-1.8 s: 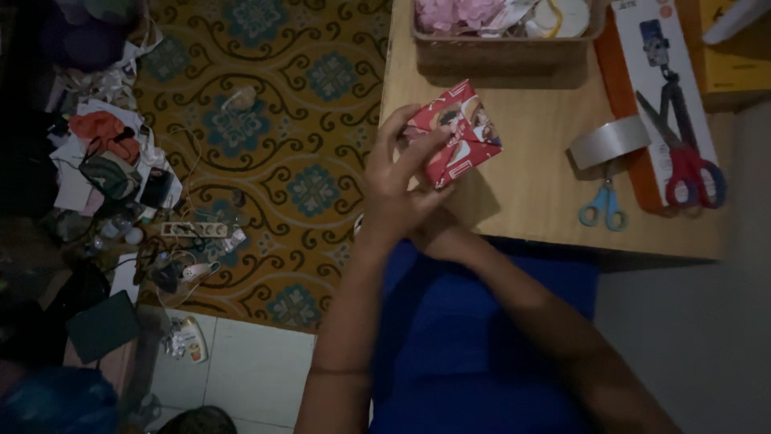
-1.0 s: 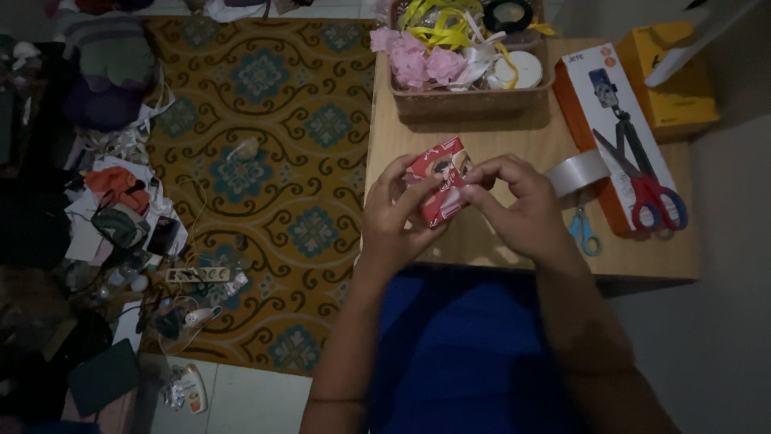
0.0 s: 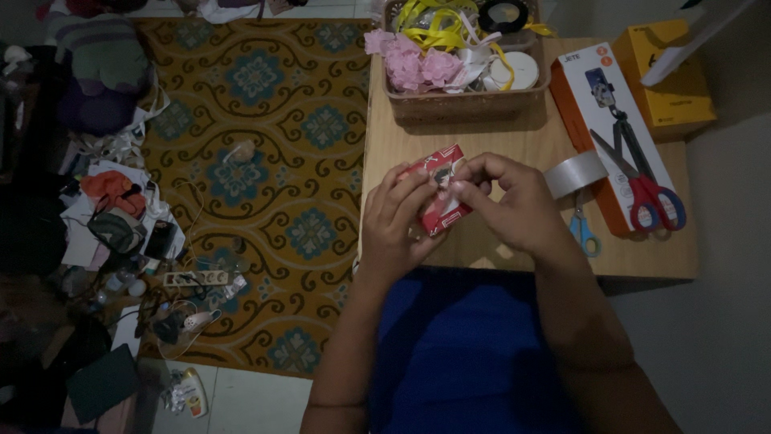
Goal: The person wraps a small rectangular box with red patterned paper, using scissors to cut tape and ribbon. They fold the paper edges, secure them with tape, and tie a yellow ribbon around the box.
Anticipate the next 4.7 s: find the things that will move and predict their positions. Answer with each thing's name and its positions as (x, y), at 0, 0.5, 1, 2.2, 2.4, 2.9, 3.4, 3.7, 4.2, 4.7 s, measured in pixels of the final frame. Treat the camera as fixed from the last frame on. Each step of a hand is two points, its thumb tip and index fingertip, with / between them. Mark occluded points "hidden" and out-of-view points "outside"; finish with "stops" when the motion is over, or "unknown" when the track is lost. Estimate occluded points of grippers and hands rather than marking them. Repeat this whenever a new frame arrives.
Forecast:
left hand: (450, 226)/(434, 183) (449, 229)/(435, 185) (452, 231)/(435, 186) (449, 229)/(442, 196) (451, 230)/(442, 193) (446, 228)/(439, 190) (445, 230)/(436, 191) (446, 229)/(436, 192) (447, 224)/(440, 191) (449, 222)/(437, 205)
right hand: (453, 190)/(455, 181) (451, 190)/(456, 183) (450, 188)/(455, 185) (448, 185)/(456, 180) (450, 188)/(457, 182) (448, 187)/(456, 176) (447, 190)/(464, 144) (452, 178)/(466, 142) (457, 168)/(463, 148) (453, 175)/(466, 145)

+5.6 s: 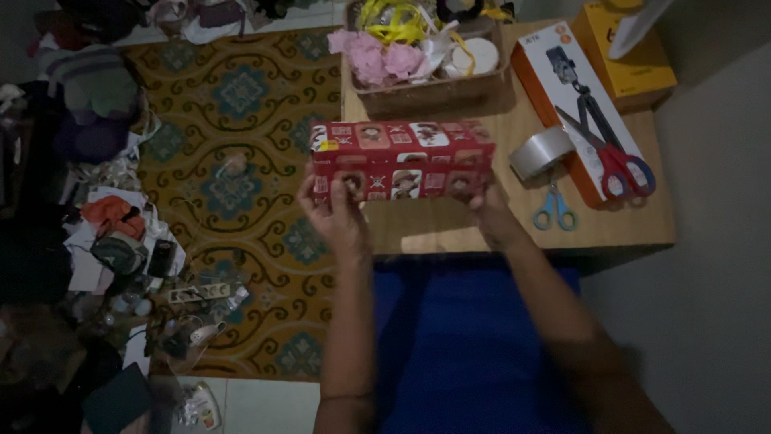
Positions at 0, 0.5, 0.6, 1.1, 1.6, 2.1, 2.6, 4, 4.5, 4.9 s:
box wrapped in red patterned paper: (401, 160) (447, 157) (454, 165) (434, 172) (440, 172) (435, 177) (436, 188) (421, 177) (426, 173) (428, 173)
left hand: (335, 184)/(315, 176) (379, 198)/(378, 190) (376, 198)/(369, 188) (427, 189)/(397, 153) (442, 194)/(423, 168) (415, 164)/(414, 149) (413, 177)/(430, 165) (430, 208)/(417, 168) (436, 206)/(422, 166) (442, 208)/(423, 167)
right hand: (479, 193)/(468, 156) (464, 192)/(533, 123) (456, 194)/(521, 114) (452, 200)/(482, 125) (454, 200)/(464, 163) (454, 181)/(448, 169) (450, 196)/(456, 174) (465, 238)/(468, 218) (409, 281)/(407, 260) (397, 271)/(390, 252)

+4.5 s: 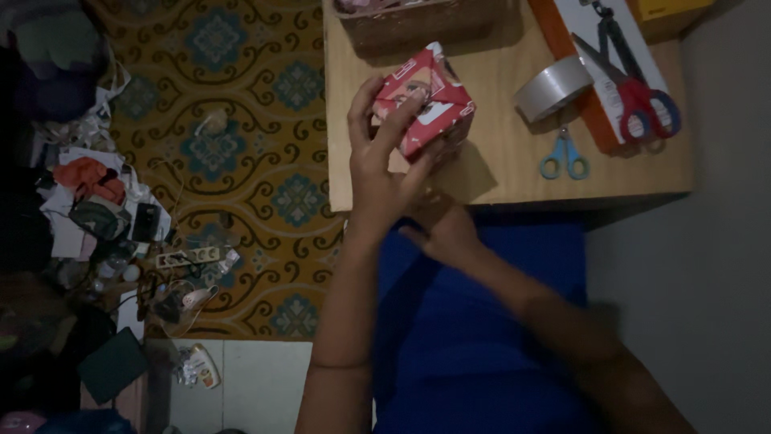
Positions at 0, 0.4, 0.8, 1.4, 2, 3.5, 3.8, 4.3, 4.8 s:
box wrapped in red patterned paper: (425, 105) (427, 106) (426, 106) (441, 112) (451, 128) (455, 120) (453, 120) (449, 120) (446, 121)
left hand: (437, 146)/(421, 95) (443, 147)/(422, 98) (442, 149)/(424, 100) (450, 159)/(440, 111) (433, 171)/(448, 132) (448, 168)/(452, 131) (449, 162)/(453, 125) (443, 163)/(447, 127) (442, 163)/(442, 129)
right hand: (406, 232)/(404, 209) (394, 222)/(387, 201) (386, 208)/(384, 184) (506, 197)/(504, 187) (481, 136)/(483, 111) (462, 120)/(474, 87) (466, 116)/(474, 89) (467, 122)/(469, 95) (466, 126)/(459, 106)

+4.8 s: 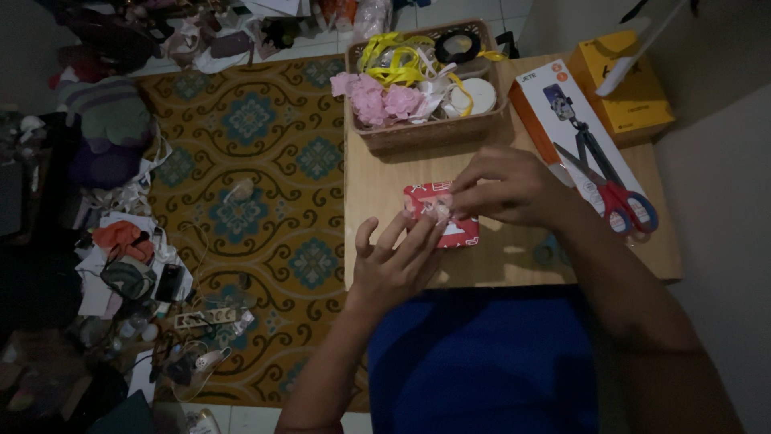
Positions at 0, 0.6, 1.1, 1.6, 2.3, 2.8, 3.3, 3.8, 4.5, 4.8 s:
box wrapped in red patterned paper: (441, 215) (439, 220) (438, 223) (436, 229) (438, 225) (437, 222) (429, 216) (409, 205) (437, 223) (435, 216)
left hand: (440, 247)/(438, 220) (435, 249)/(437, 224) (435, 248)/(437, 227) (437, 254)/(435, 232) (439, 254)/(440, 227) (439, 253)/(431, 233) (433, 244)/(424, 216) (415, 238)/(391, 214) (394, 250)/(377, 226) (387, 242)/(367, 221)
right hand: (458, 221)/(450, 206) (462, 226)/(443, 217) (462, 235)/(443, 229) (464, 241)/(450, 231) (467, 237)/(450, 228) (475, 244)/(460, 227) (438, 258)/(434, 218) (443, 260)/(473, 169) (468, 253)/(448, 187) (466, 230)/(488, 176)

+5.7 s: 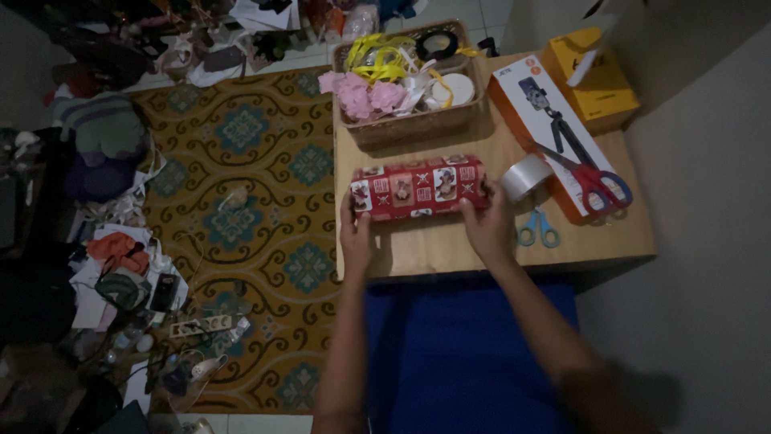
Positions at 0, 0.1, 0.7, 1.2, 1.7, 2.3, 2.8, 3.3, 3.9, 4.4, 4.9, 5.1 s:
box wrapped in red patterned paper: (418, 189) (411, 188) (412, 192) (404, 199) (388, 215) (410, 193) (411, 194) (411, 194) (411, 169) stops
left hand: (365, 216)/(351, 193) (361, 217)/(349, 194) (356, 234)/(351, 213) (358, 242)/(359, 232) (347, 242)/(311, 234) (361, 227)/(344, 202) (368, 233)/(345, 207) (379, 231)/(340, 204) (401, 216)/(389, 192) (388, 213)/(373, 193) stops
right hand: (462, 202)/(483, 182) (456, 204)/(475, 183) (460, 211)/(477, 189) (413, 226)/(425, 198) (440, 204)/(455, 178) (458, 208)/(477, 168) (456, 212)/(475, 175) (465, 191)/(486, 169) (423, 207)/(425, 178) (430, 201)/(447, 165) (432, 201)/(447, 164) (439, 196)/(446, 167)

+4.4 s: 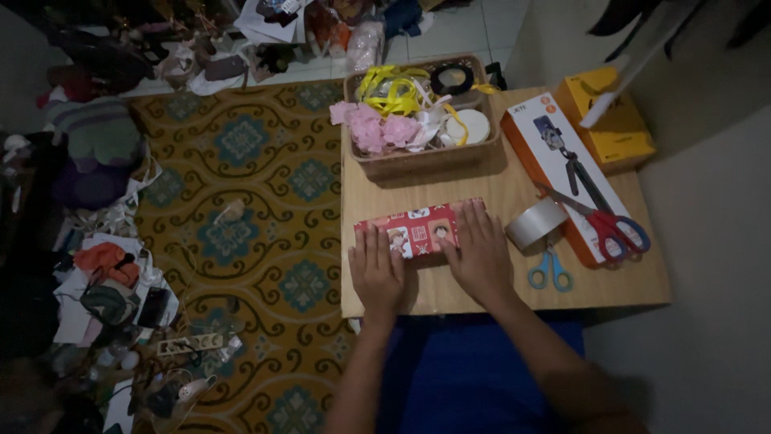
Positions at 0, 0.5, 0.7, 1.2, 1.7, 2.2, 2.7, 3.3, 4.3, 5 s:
small yellow ribbon bow: (483, 88) (483, 88) (483, 88) (483, 88) (474, 94) (447, 224) (450, 267) (450, 276) (432, 267) (434, 268)
left hand: (396, 250)/(381, 228) (396, 252)/(382, 229) (396, 251)/(381, 229) (400, 224)/(386, 203) (399, 226)/(384, 205) (421, 241)/(401, 211) (434, 275)/(429, 257) (430, 280)/(441, 282) (427, 265)/(432, 262) (422, 267)/(425, 263)
right hand: (441, 241)/(459, 204) (443, 241)/(459, 204) (450, 236)/(458, 207) (466, 127)/(482, 98) (484, 124)/(487, 109) (470, 228)/(467, 221) (471, 262)/(464, 253) (470, 271)/(469, 264) (449, 280)/(458, 250) (447, 287)/(457, 277)

